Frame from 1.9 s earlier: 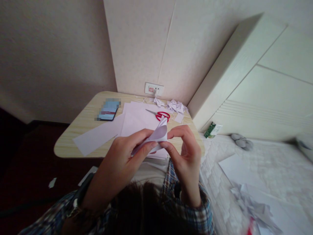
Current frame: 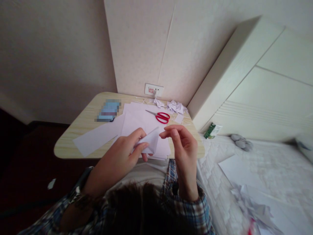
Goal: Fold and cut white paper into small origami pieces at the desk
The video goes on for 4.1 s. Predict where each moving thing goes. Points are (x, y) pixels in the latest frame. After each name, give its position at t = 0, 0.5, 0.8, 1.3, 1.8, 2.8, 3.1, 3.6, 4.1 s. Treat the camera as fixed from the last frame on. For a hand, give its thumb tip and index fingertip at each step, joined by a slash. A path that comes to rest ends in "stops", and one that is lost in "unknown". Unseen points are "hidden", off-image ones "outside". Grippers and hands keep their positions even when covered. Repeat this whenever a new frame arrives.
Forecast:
folded white origami paper: (151, 141) (149, 136) (146, 148) (143, 130) (152, 107) (162, 104) (158, 104) (153, 109) (152, 112)
left hand: (149, 143)/(144, 147) (147, 131)/(143, 141) (151, 134)/(145, 144) (140, 119)/(136, 130) (149, 96)/(146, 106) (166, 102)/(162, 102) (160, 102)/(156, 103) (156, 106)/(153, 109) (158, 115)/(152, 110)
right hand: (170, 128)/(165, 131) (156, 136)/(161, 155) (150, 138)/(156, 157) (147, 122)/(157, 138) (155, 102)/(162, 115) (167, 102)/(169, 114) (163, 101)/(163, 114) (157, 106)/(158, 118) (156, 110)/(161, 123)

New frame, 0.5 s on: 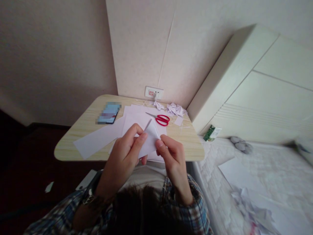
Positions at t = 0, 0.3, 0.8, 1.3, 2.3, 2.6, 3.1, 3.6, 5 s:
folded white origami paper: (150, 138) (147, 150) (143, 133) (152, 110) (162, 106) (158, 107) (153, 112) (152, 115) (152, 119)
left hand: (148, 134)/(143, 143) (151, 136)/(145, 147) (141, 122)/(136, 133) (149, 100)/(147, 109) (166, 105)/(162, 105) (160, 104)/(156, 106) (156, 109)/(154, 111) (158, 118)/(153, 113) (159, 123)/(151, 118)
right hand: (156, 139)/(161, 158) (150, 141)/(156, 159) (148, 125)/(157, 141) (155, 105)/(162, 118) (167, 105)/(169, 117) (163, 104)/(163, 116) (157, 109)/(158, 121) (156, 113)/(161, 125) (157, 116)/(161, 128)

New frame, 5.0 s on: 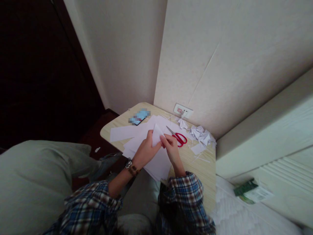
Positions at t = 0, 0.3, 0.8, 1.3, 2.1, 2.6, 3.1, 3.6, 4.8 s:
folded white origami paper: (157, 135) (153, 136) (149, 140) (149, 139) (148, 139) (150, 139) (154, 138) (158, 133) (167, 121)
left hand: (161, 141)/(158, 134) (158, 142)/(155, 135) (153, 146)/(151, 137) (151, 147)/(150, 138) (150, 146)/(149, 138) (152, 146)/(149, 136) (157, 143)/(156, 134) (158, 137)/(158, 132) (169, 120)/(166, 119)
right hand: (160, 135)/(163, 147) (156, 137)/(159, 148) (152, 140)/(155, 151) (151, 139)/(155, 151) (151, 140)/(155, 152) (152, 139)/(155, 150) (156, 136)/(160, 148) (162, 132)/(163, 145) (171, 123)/(170, 124)

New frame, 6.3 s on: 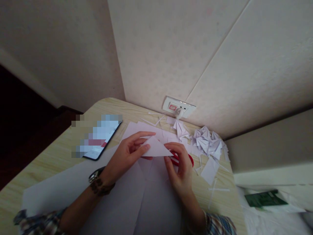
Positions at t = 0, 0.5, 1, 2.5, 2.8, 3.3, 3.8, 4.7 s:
folded white origami paper: (156, 148) (154, 148) (152, 146) (159, 152) (159, 149) (162, 149) (169, 152) (152, 173)
left hand: (154, 144)/(156, 135) (158, 158)/(158, 136) (158, 156)/(156, 134) (160, 166)/(160, 138) (159, 158)/(159, 142) (155, 157)/(161, 140) (147, 141)/(161, 141) (156, 154)/(161, 156)
right hand: (167, 156)/(165, 149) (169, 156)/(168, 148) (164, 159)/(161, 152) (173, 154)/(168, 154) (168, 157)/(164, 149) (171, 155)/(166, 151) (176, 156)/(169, 162) (165, 161)/(157, 158)

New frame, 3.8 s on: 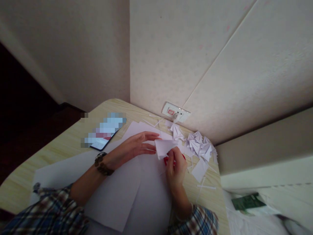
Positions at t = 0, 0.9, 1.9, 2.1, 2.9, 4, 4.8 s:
folded white origami paper: (165, 148) (150, 162) (155, 146) (155, 145) (153, 154) (154, 151) (156, 149)
left hand: (148, 135)/(159, 136) (155, 144)/(158, 150) (154, 145)/(154, 134) (156, 149)/(156, 142) (156, 151)/(156, 147) (156, 152)/(155, 145) (157, 149)/(155, 146)
right hand: (171, 151)/(164, 156) (161, 154)/(155, 150) (161, 150)/(158, 150) (160, 148)/(157, 151) (162, 150)/(159, 140) (164, 150)/(161, 149) (166, 148)/(167, 144)

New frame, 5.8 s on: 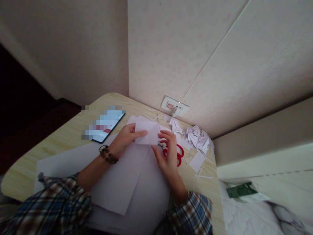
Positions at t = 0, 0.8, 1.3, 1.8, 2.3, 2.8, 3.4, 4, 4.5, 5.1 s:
folded white origami paper: (148, 133) (149, 137) (152, 141) (152, 141) (150, 141) (149, 135) (151, 135) (156, 137) (152, 140) (147, 135)
left hand: (152, 131)/(150, 130) (153, 140)/(151, 138) (155, 142)/(151, 138) (156, 141)/(153, 135) (153, 137)/(153, 133) (154, 136)/(151, 131) (155, 137)/(152, 141) (154, 139)/(159, 129) (155, 139)/(155, 133) (153, 135)/(153, 132)
right hand: (154, 145)/(158, 137) (163, 141)/(161, 142) (163, 142)/(163, 140) (163, 141)/(162, 134) (163, 144)/(158, 135) (158, 144)/(157, 131) (159, 146)/(153, 143) (164, 145)/(158, 144) (166, 148)/(155, 145) (154, 152)/(152, 141)

